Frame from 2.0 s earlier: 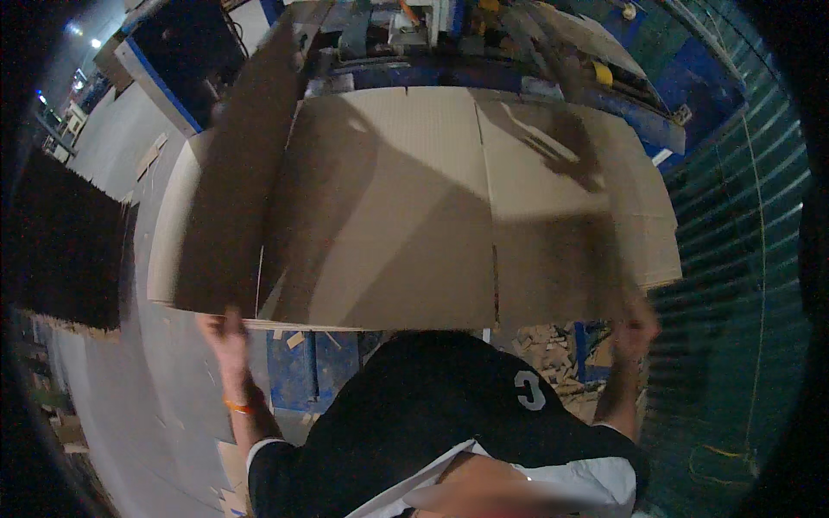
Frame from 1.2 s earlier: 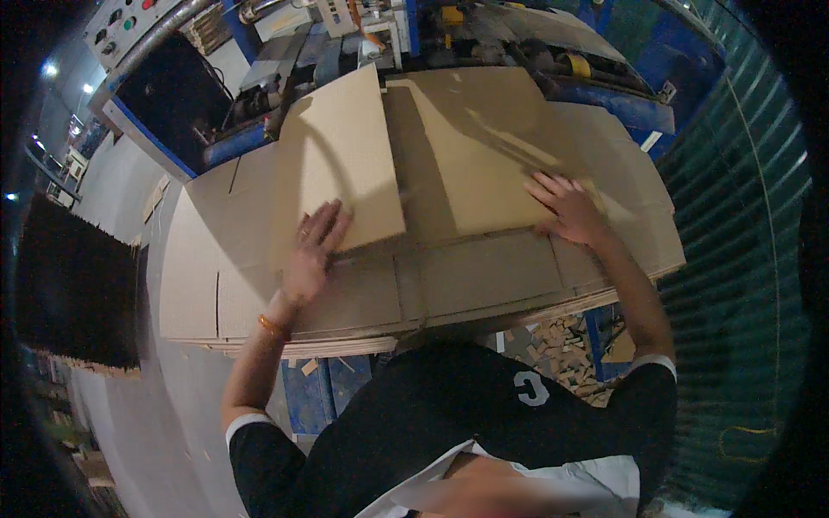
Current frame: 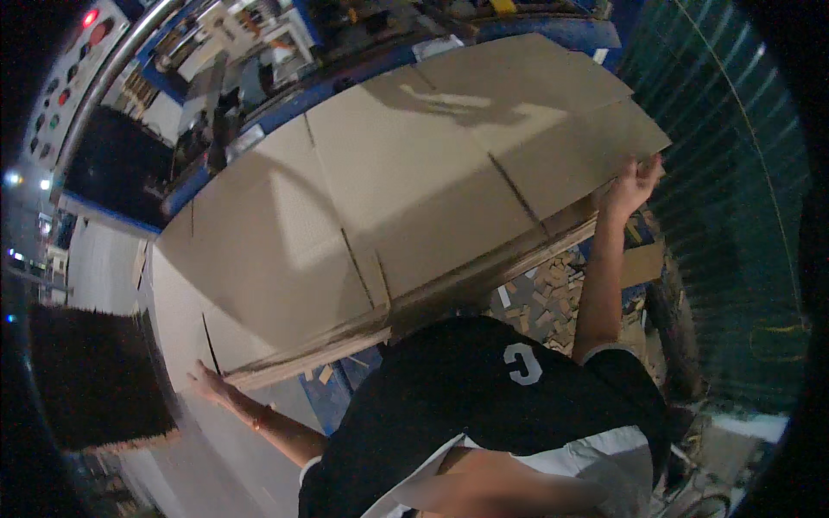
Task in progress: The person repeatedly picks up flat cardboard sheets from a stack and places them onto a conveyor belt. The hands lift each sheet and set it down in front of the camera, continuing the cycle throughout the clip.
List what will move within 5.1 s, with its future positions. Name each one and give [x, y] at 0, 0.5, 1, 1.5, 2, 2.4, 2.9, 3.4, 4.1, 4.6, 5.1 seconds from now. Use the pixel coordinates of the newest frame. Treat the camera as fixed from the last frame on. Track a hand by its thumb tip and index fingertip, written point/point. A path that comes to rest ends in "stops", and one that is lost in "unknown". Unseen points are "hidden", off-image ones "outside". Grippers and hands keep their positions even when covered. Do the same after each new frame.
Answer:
slotted brown cardboard sheet: [376, 201] [367, 227] [372, 196] [336, 113] [337, 60] hidden hidden hidden hidden hidden hidden
slotted brown cardboard sheet: hidden hidden hidden [373, 208] [373, 208] [397, 181] [373, 206] [385, 201] [334, 106] [308, 43] hidden
slotted brown cardboard sheet: hidden hidden hidden hidden hidden hidden hidden hidden [372, 203] [386, 174] [377, 187]
left hand: [195, 359]/[186, 371] [197, 366]/[192, 361] [289, 322]/[294, 292] [257, 207]/[255, 175] [185, 344]/[166, 354] [165, 383]/[163, 373] [155, 364]/[147, 356] [314, 328]/[321, 297] [273, 188]/[266, 152] [183, 360]/[180, 370] [171, 374]/[170, 372]
right hand: [628, 155]/[654, 150] [643, 202]/[664, 174] [491, 269]/[470, 249] [426, 150]/[417, 109] [602, 174]/[632, 158] [590, 171]/[625, 164] [654, 128]/[666, 114] [520, 271]/[497, 266] [434, 126]/[429, 97] [600, 180]/[621, 170] [631, 147]/[638, 141]

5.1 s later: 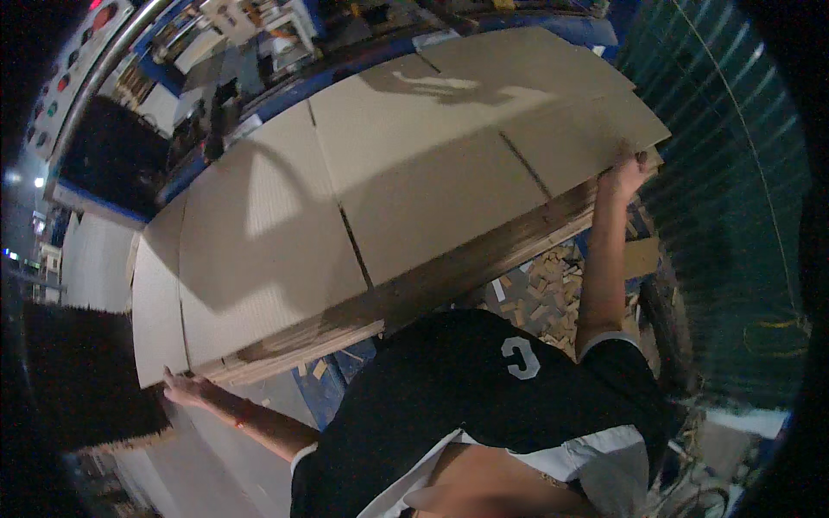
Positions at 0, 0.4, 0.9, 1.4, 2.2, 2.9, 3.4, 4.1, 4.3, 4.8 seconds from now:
slotted brown cardboard sheet: [376, 175] [362, 213] [370, 183] [345, 128] [322, 66] hidden hidden hidden hidden hidden
slotted brown cardboard sheet: hidden hidden hidden [379, 220] [379, 220] [380, 181] [347, 167] [385, 192] [367, 180] [355, 124]
left hand: [165, 367]/[164, 367] [196, 371]/[190, 363] [293, 311]/[298, 281] [267, 251]/[259, 213] [256, 194]/[223, 167] [157, 345]/[147, 356] [145, 367]/[142, 364] [305, 316]/[313, 283] [294, 305]/[299, 269] [284, 240]/[289, 200]
right hand: [627, 140]/[633, 134] [605, 211]/[618, 179] [504, 249]/[480, 232] [467, 174]/[448, 131] [457, 113]/[454, 80] [606, 154]/[631, 146] [642, 129]/[647, 126] [508, 263]/[487, 260] [495, 246]/[473, 222] [476, 171]/[460, 130]

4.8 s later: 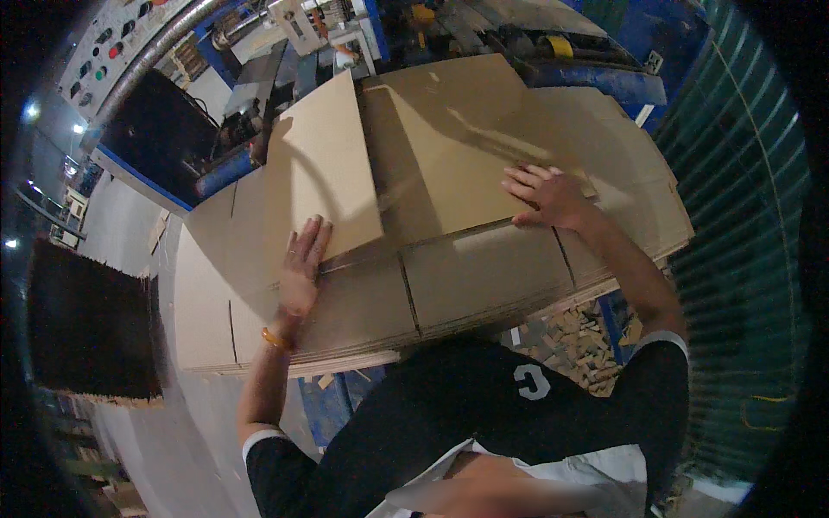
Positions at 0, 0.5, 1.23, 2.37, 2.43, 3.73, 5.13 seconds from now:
slotted brown cardboard sheet: [408, 158] [394, 93] hidden hidden hidden hidden hidden
slotted brown cardboard sheet: [421, 259] [421, 259] [425, 222] [409, 207] [409, 198] [435, 200] [410, 180]
left hand: [320, 258]/[331, 221] [288, 197]/[266, 164] [198, 336]/[189, 346] [297, 322]/[302, 286] [298, 315]/[302, 278] [361, 193]/[365, 201] [324, 280]/[330, 244]
right hand: [516, 223]/[507, 180] [510, 161]/[515, 134] [675, 222]/[682, 215] [511, 290]/[499, 240] [510, 284]/[498, 233] [533, 124]/[522, 137] [555, 257]/[545, 198]

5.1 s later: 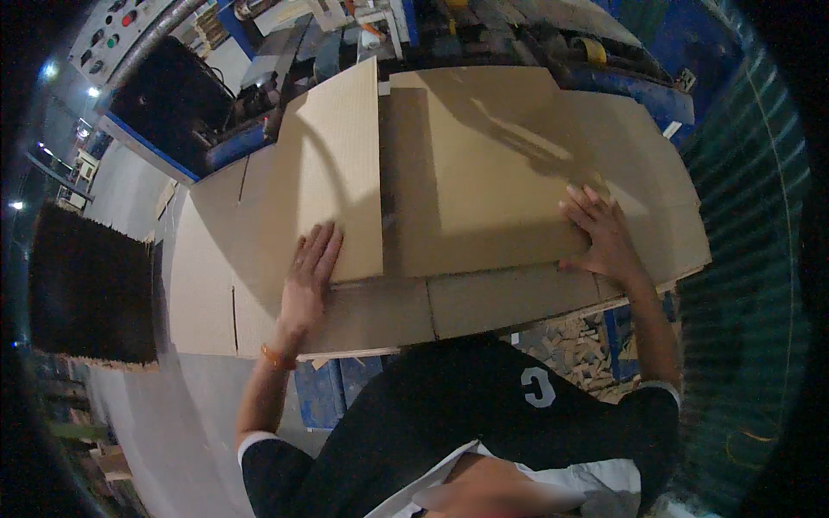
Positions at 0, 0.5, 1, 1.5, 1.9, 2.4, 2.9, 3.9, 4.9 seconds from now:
slotted brown cardboard sheet: [427, 171] [410, 75] hidden hidden hidden hidden hidden hidden hidden
slotted brown cardboard sheet: [434, 298] [434, 298] [410, 218] [409, 223] [439, 234] [427, 185] [422, 83] hidden hidden
slotted brown cardboard sheet: hidden hidden hidden hidden hidden [422, 306] [422, 306] [451, 236] [426, 179]
left hand: [329, 266]/[339, 230] [326, 151]/[311, 120] [211, 314]/[192, 325] [184, 316]/[185, 308] [283, 333]/[281, 309] [320, 291]/[330, 255] [315, 164]/[300, 124] [175, 317]/[175, 310] [298, 291]/[311, 254]
right hand: [567, 267]/[565, 205] [538, 158]/[544, 128] [664, 250]/[676, 245] [721, 230]/[736, 214] [547, 335]/[534, 322] [535, 280]/[526, 241] [504, 157]/[511, 129] [708, 241]/[727, 231] [532, 278]/[528, 232]

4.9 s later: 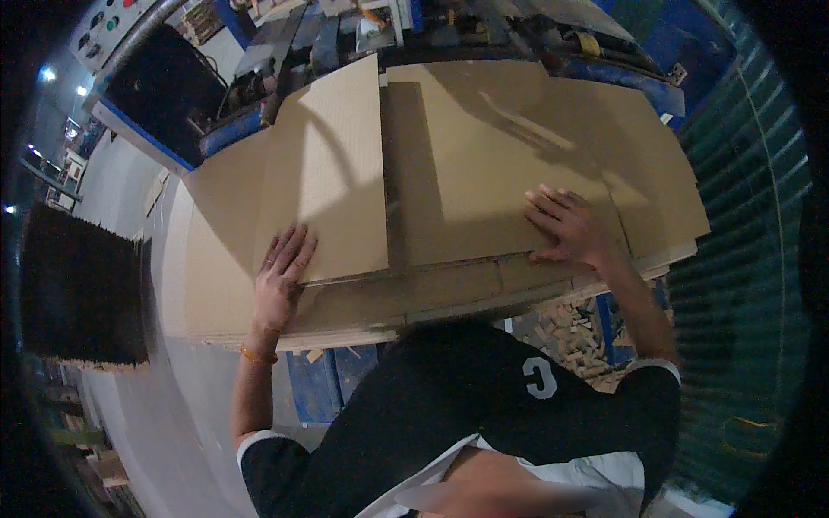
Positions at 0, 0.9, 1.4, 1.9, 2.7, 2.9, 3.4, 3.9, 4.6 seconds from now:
slotted brown cardboard sheet: [427, 162] [409, 42] hidden hidden hidden hidden hidden hidden hidden
slotted brown cardboard sheet: [440, 278] [433, 190] [376, 212] [331, 65] [413, 231] [412, 245] [436, 218] [427, 109] [591, 52]
slotted brown cardboard sheet: hidden hidden hidden [411, 212] [411, 212] [411, 212] [411, 212] [411, 212] [411, 187]
left hand: [297, 277]/[311, 238] [396, 280]/[384, 231] [424, 324]/[411, 282] [342, 329]/[283, 284] [193, 297]/[199, 286] [217, 321]/[213, 314] [321, 314]/[338, 283] [320, 195]/[317, 154] [185, 303]/[166, 313]
right hand: [534, 259]/[529, 214] [485, 101]/[488, 90] [497, 69]/[516, 68] unknown

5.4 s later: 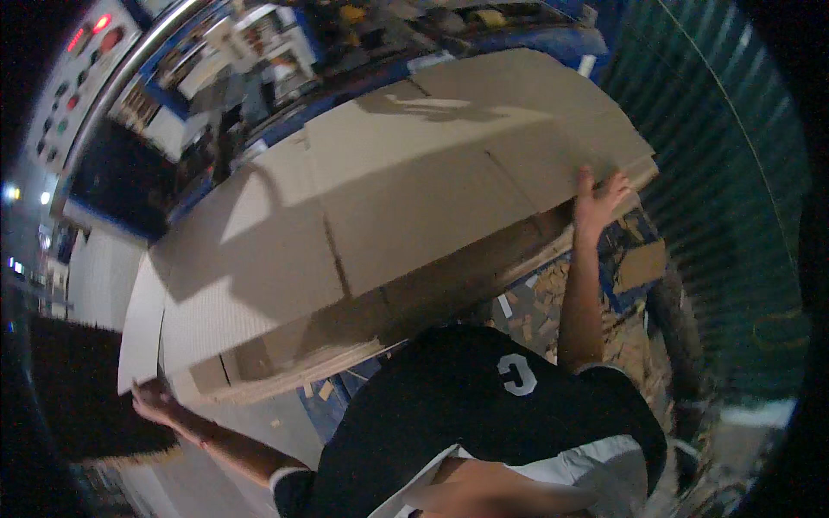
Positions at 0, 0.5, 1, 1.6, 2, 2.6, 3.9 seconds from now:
slotted brown cardboard sheet: [376, 188] [385, 231] [377, 197] [341, 133] [313, 86] hidden hidden
slotted brown cardboard sheet: [395, 295] [395, 295] [395, 295] [395, 295] [395, 295] [354, 213] [370, 191]
left hand: [140, 384]/[139, 376] [221, 382]/[207, 369] [303, 323]/[310, 285] [285, 226]/[274, 189] [242, 248]/[204, 238] [187, 363]/[173, 377] [301, 310]/[304, 276]
right hand: [584, 169]/[613, 167] [579, 253]/[572, 232] [521, 246]/[496, 227] [458, 160]/[443, 131] [515, 143]/[515, 114] [596, 160]/[612, 150] [487, 252]/[463, 226]

